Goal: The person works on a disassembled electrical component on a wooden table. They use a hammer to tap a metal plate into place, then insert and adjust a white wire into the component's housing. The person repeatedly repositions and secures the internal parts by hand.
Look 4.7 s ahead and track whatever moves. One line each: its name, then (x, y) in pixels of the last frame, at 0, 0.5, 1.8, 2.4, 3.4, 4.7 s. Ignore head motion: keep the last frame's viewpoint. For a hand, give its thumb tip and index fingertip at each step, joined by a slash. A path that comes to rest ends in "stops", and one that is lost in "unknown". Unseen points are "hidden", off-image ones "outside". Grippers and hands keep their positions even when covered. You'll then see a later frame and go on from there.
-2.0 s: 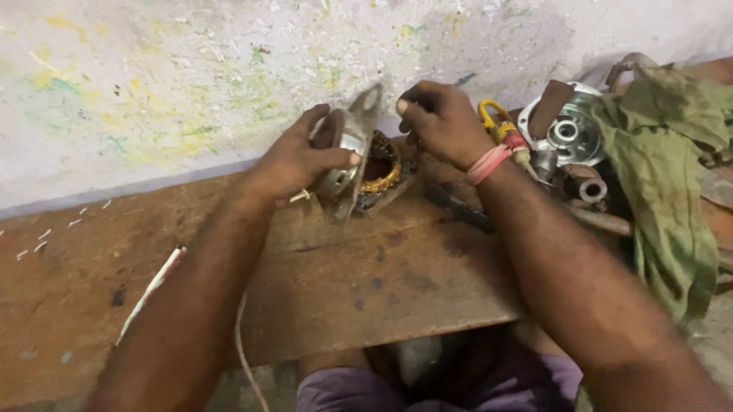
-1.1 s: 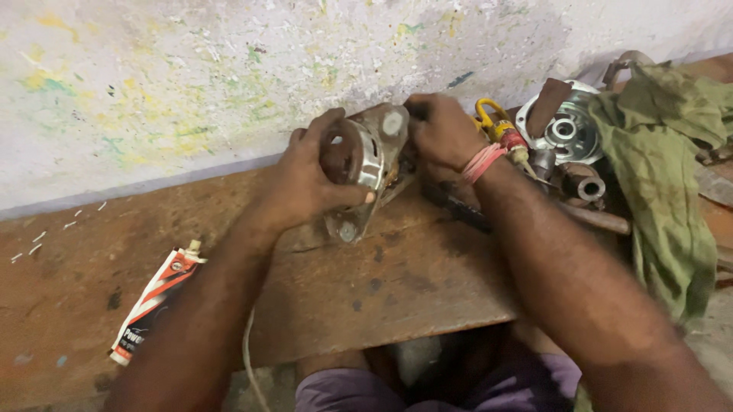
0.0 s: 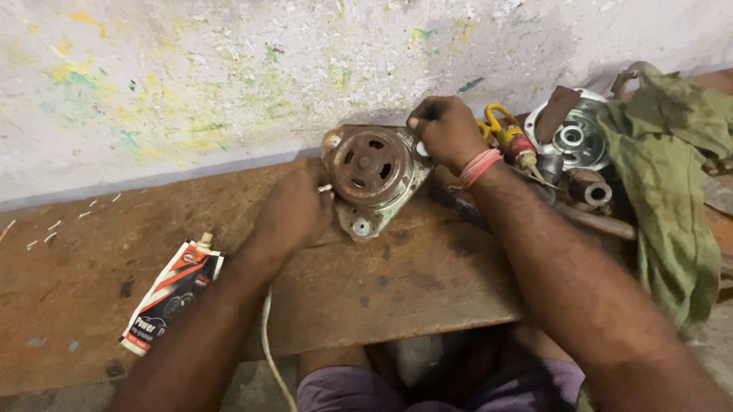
white wire: (266, 315) (270, 303) (281, 293) (281, 293) (281, 293) (446, 297)
left hand: (326, 192)/(327, 181) (320, 199)/(317, 182) (311, 159)/(304, 145) (346, 150)/(338, 133) (350, 171)/(318, 127) (390, 211)/(391, 151)
right hand: (412, 121)/(413, 125) (419, 117)/(422, 115) (424, 125)/(441, 114) (392, 186)/(413, 144) (391, 150)/(415, 128) (400, 203)/(408, 191)

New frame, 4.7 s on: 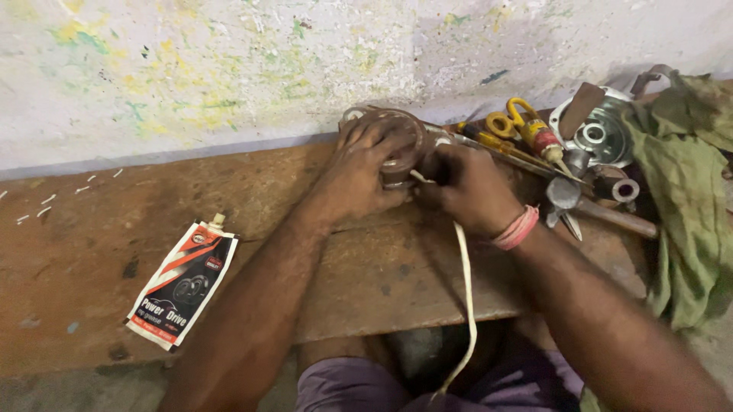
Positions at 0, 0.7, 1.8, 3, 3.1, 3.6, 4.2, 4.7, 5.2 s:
white wire: (468, 286) (506, 221) (553, 209) (493, 220) (493, 214) (604, 170) (518, 218) (547, 212) (546, 207)
left hand: (407, 198)/(411, 135) (443, 188)/(456, 173) (481, 242)/(480, 226) (612, 205)/(606, 189) (609, 205)/(604, 189) (575, 199)/(572, 186) (398, 197)/(408, 146) (400, 189)/(411, 149) (396, 187)/(416, 150)
right hand: (420, 190)/(428, 178) (542, 252)/(546, 212) (660, 94)/(637, 90) outside/(719, 91) outside/(714, 87) (698, 97)/(677, 89) (495, 215)/(507, 181) (416, 193)/(426, 181) (410, 184)/(415, 172)

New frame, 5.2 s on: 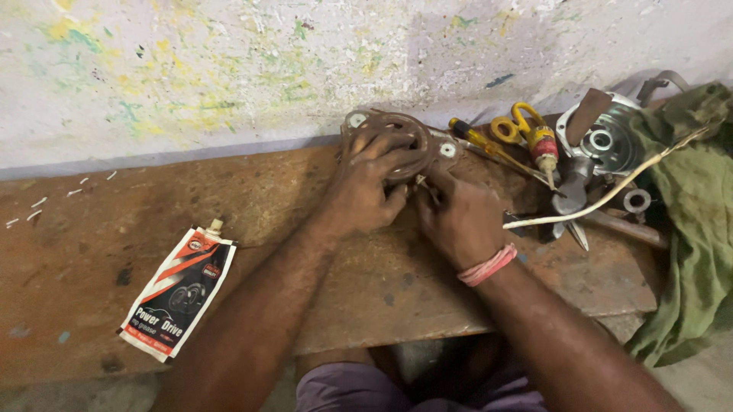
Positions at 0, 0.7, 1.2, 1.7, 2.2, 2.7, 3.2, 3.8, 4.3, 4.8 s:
white wire: (561, 219) (504, 223) (504, 223) (504, 223) (504, 223) (504, 223) (504, 223) (499, 227) stops
left hand: (402, 192)/(424, 155) (417, 193)/(418, 152) (410, 191)/(410, 143) (411, 186)/(410, 140) (411, 185)/(410, 148) (415, 188)/(414, 158) (412, 189)/(402, 148) (416, 183)/(418, 157) (416, 186)/(414, 154) (416, 184)/(411, 155)
right hand: (417, 190)/(423, 178) (435, 164)/(426, 121) (434, 176)/(416, 139) (429, 176)/(417, 138) (428, 177)/(416, 146) stops

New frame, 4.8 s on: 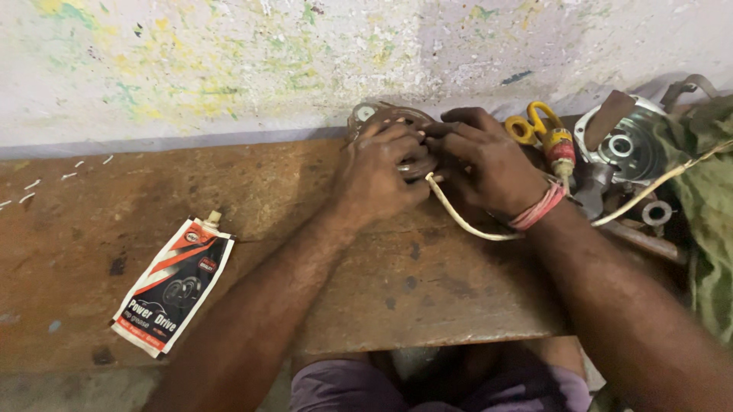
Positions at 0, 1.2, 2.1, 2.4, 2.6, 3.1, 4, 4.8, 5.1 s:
white wire: (515, 237) (518, 238) (523, 240) (526, 240) (526, 240) (526, 240) (526, 240) (567, 241) (554, 256)
left hand: (426, 184)/(423, 153) (425, 181)/(407, 124) (382, 127)/(345, 90) (385, 137)/(358, 117) (384, 134)/(355, 118) (382, 134)/(349, 114) (385, 140)/(348, 116) (412, 169)/(419, 127) (421, 192)/(422, 125)
right hand: (441, 176)/(430, 144) (440, 175)/(430, 141) (434, 189)/(447, 115) (431, 206)/(438, 123) (431, 201)/(440, 122) (444, 180)/(449, 142) (449, 174)/(445, 139) (439, 188)/(433, 183) (431, 196)/(430, 184)

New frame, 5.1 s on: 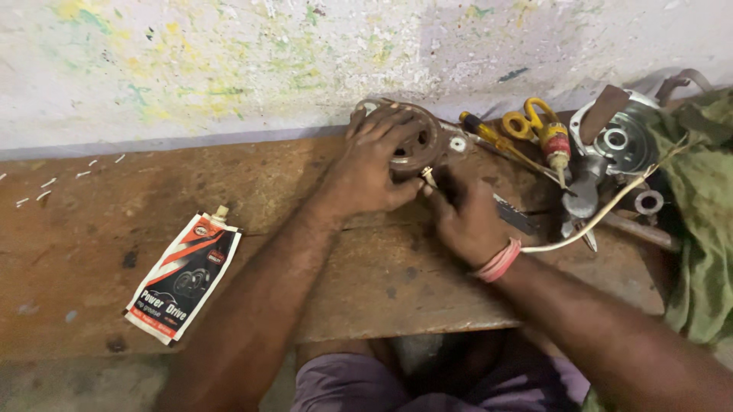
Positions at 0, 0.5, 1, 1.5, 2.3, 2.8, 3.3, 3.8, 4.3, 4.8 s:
white wire: (550, 247) (549, 245) (551, 245) (558, 245) (518, 246) (521, 247) (512, 248) (521, 246) stops
left hand: (419, 188)/(419, 122) (421, 185)/(414, 124) (416, 181)/(418, 123) (412, 181)/(420, 123) (419, 189)/(412, 126) (421, 183)/(417, 125) (420, 179)/(422, 127) (420, 184)/(419, 125) (429, 183)/(417, 118) (431, 175)/(420, 124)
right hand: (429, 192)/(428, 180) (427, 186)/(427, 169) (428, 179)/(431, 169) (425, 178)/(429, 165) (439, 165)/(456, 134) (429, 169)/(428, 131) (426, 171)/(426, 135) (434, 165)/(426, 130) stops

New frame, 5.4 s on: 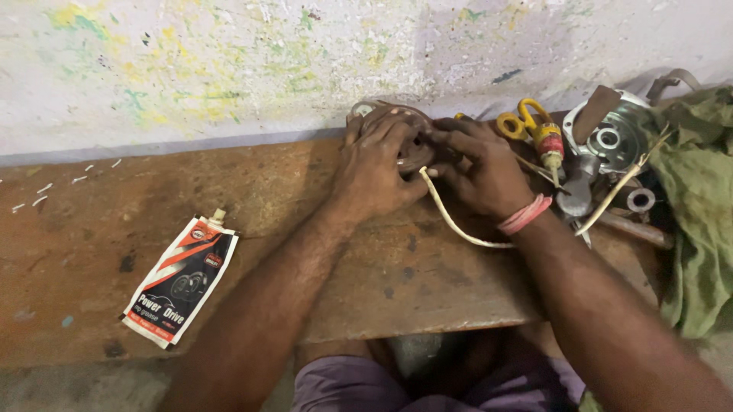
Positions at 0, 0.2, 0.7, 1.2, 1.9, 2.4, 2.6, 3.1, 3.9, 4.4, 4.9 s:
rusty metal motor housing: (399, 142) (399, 141) (396, 141) (395, 145) (391, 150) (398, 149) (399, 153) (390, 141) (390, 141) (390, 141) (383, 148)
white wire: (510, 245) (507, 244) (495, 243) (547, 245) (542, 246) (550, 244) (549, 247) (557, 244) (553, 246) (486, 245) (501, 245)
yellow and black screwdriver: (485, 137) (485, 137) (485, 137) (485, 137) (485, 137) (485, 137) (485, 137) (516, 152) (390, 115) (331, 161) (302, 173)
left hand: (429, 178)/(413, 126) (422, 180)/(414, 120) (416, 185)/(407, 124) (404, 177)/(415, 134) (403, 143)/(391, 104) (402, 140)/(393, 102) (403, 140)/(393, 100) (505, 131)/(508, 128) (379, 144)/(380, 108) (352, 208)/(365, 178) (337, 178)/(338, 173)
right hand: (433, 171)/(431, 133) (432, 168)/(427, 129) (434, 170)/(441, 155) (420, 181)/(428, 160) (421, 176)/(432, 170) (423, 174)/(428, 164) (419, 184)/(434, 165) (403, 195)/(424, 153) (419, 184)/(426, 162) (433, 179)/(427, 170) (427, 175)/(431, 138)

